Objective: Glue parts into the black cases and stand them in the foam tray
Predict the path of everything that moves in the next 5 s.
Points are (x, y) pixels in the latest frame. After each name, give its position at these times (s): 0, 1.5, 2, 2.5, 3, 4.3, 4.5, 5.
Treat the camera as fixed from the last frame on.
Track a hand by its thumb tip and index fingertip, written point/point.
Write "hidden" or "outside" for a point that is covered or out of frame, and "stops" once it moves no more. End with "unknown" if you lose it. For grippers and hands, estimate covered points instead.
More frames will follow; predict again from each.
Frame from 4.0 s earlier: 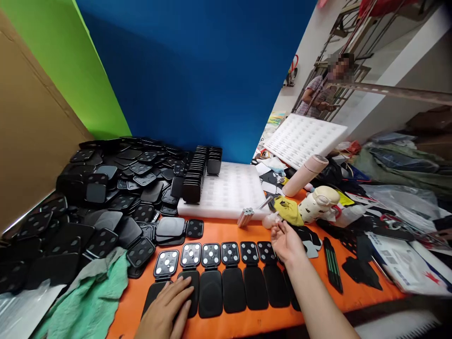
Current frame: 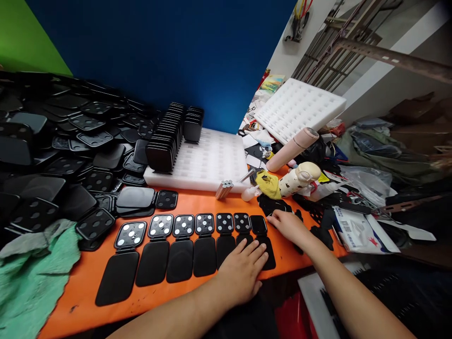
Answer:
black square insert: hidden (275, 219) (272, 236) (255, 250) (258, 247) (242, 223) stops
black square insert: hidden hidden hidden hidden (251, 255) (257, 267) stops
left hand: (267, 284)/(271, 254) (267, 284)/(271, 255) (264, 256)/(266, 244) (250, 255)/(245, 265) (251, 254)/(243, 265) (252, 266)/(252, 262) stops
right hand: (269, 217)/(275, 224) (274, 223)/(279, 219) (275, 235)/(283, 245) (260, 249)/(268, 256) (264, 243)/(272, 252) (245, 221)/(255, 226) (244, 221)/(255, 226) (240, 219)/(252, 226)

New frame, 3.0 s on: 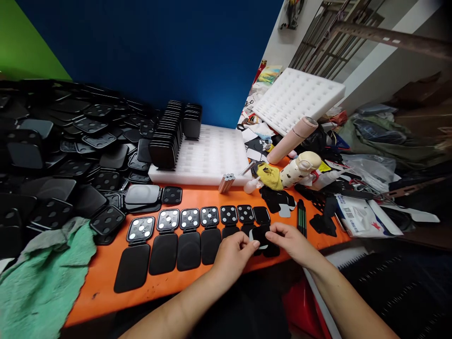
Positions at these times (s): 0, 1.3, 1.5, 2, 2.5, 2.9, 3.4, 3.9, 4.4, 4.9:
black square insert: (261, 234) (245, 214) stops
black square insert: (256, 243) (262, 254) (261, 254) (262, 254) (261, 252) (236, 220) (229, 215) stops
left hand: (256, 241)/(249, 252) (257, 253)/(256, 249) (257, 254)/(256, 249) (257, 254)/(257, 250) (258, 259)/(263, 255) (237, 254)/(243, 242) (239, 259)/(243, 242) stops
right hand: (267, 231)/(275, 238) (248, 212)/(258, 217) (247, 212)/(258, 216) (244, 211)/(256, 216) (261, 250)/(264, 260) (242, 221)/(248, 225) (232, 213)/(239, 218) (231, 213)/(239, 218) (228, 212)/(238, 216) (228, 231)/(222, 223)

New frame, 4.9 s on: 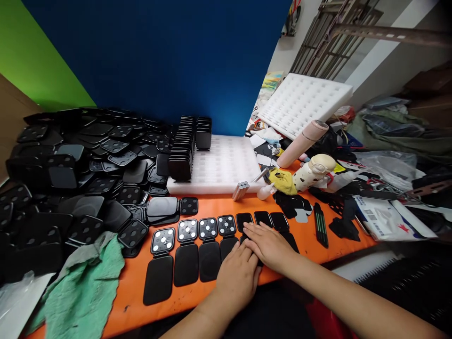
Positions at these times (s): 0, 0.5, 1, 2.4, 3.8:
black square insert: hidden hidden (307, 224) (227, 227) (227, 227)
left hand: (260, 267)/(263, 253) (257, 266)/(264, 248) (259, 267)/(266, 251) (240, 270)/(242, 252) (240, 270)/(241, 252)
right hand: (248, 238)/(241, 230) (295, 221)/(290, 211) (306, 223)/(313, 225) (229, 224)/(238, 230) (223, 222)/(237, 226)

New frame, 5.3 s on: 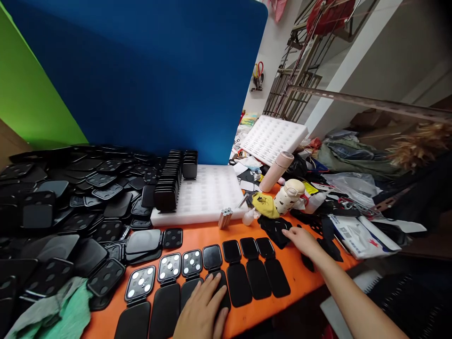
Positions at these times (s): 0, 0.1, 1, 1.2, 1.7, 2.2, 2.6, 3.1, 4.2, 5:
black hinged case: (167, 292) (167, 292) (167, 292) (167, 292) (167, 292) (167, 292) (167, 292) (167, 292) (167, 292) (167, 302)
left hand: (224, 307)/(227, 287) (223, 309)/(227, 290) (207, 322)/(213, 297) (208, 321)/(213, 298) (208, 322)/(213, 298) (208, 322)/(213, 297) (208, 321)/(213, 297) (208, 320)/(213, 294) (170, 325)/(169, 304) (169, 302)/(158, 282)

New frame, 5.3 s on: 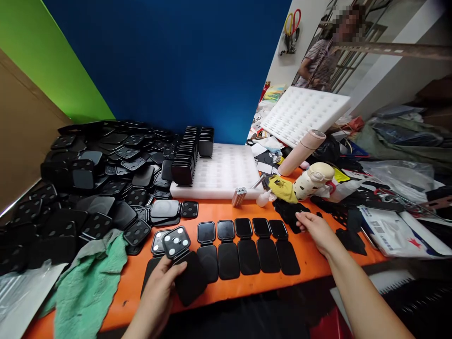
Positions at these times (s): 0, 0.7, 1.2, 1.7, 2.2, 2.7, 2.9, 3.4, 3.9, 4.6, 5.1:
black hinged case: (184, 265) (221, 270) (220, 271) (219, 273) (218, 272) (197, 282) (181, 275) stops
black hinged case: (156, 261) (156, 261) (156, 261) (156, 261) (156, 261) (156, 261) (156, 261) (156, 261) (160, 262) (225, 275) (226, 281)
black square insert: (294, 222) (222, 250) (221, 250) (222, 251) (218, 250) (200, 259) (182, 251) stops
black square insert: hidden hidden hidden hidden hidden hidden hidden hidden (296, 223) (233, 258) (226, 257)
left hand: (189, 259)/(188, 247) (225, 275)/(225, 245) (224, 278)/(224, 246) (224, 276)/(227, 251) (219, 252)/(224, 249) (195, 257)/(201, 253) (181, 256)/(175, 239) (163, 266)/(152, 246) (167, 262)/(166, 247) (233, 279)/(231, 248) (232, 288)/(232, 255)
right hand: (295, 212)/(297, 221) (227, 248)/(238, 260) (225, 248)/(235, 260) (225, 249)/(236, 260) (223, 241)/(222, 255) (207, 251)/(203, 253) (214, 252)/(213, 246) (258, 246)/(257, 242) (294, 225)/(300, 221) (241, 249)/(246, 259) (231, 249)/(238, 260)

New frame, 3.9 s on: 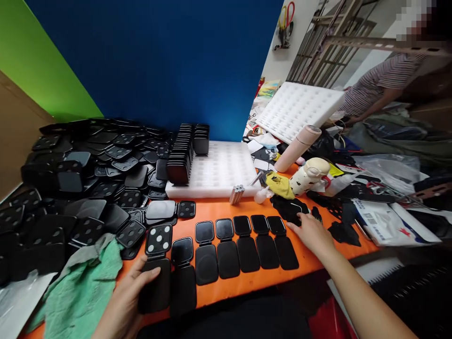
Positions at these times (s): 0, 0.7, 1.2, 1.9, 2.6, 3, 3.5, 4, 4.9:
black hinged case: (156, 266) (225, 276) (226, 282) (226, 282) (217, 279) (219, 279) (208, 268) (230, 243) (199, 144)
black square insert: (293, 218) (232, 258) (225, 258) (226, 258) (215, 254) (215, 253) (199, 248) (209, 233) (199, 139)
left hand: (164, 266)/(163, 250) (233, 279)/(230, 248) (233, 289)/(231, 254) (233, 281)/(233, 252) (218, 258)/(220, 249) (209, 248)/(220, 250) (199, 254)/(203, 245) (179, 309)/(170, 278) unknown
right hand: (291, 220)/(297, 217) (240, 248)/(246, 258) (230, 248)/(237, 260) (231, 247)/(240, 259) (220, 245)/(227, 259) (219, 240)/(227, 255) (208, 261)/(210, 266) (248, 239)/(246, 238) (200, 138)/(199, 138)

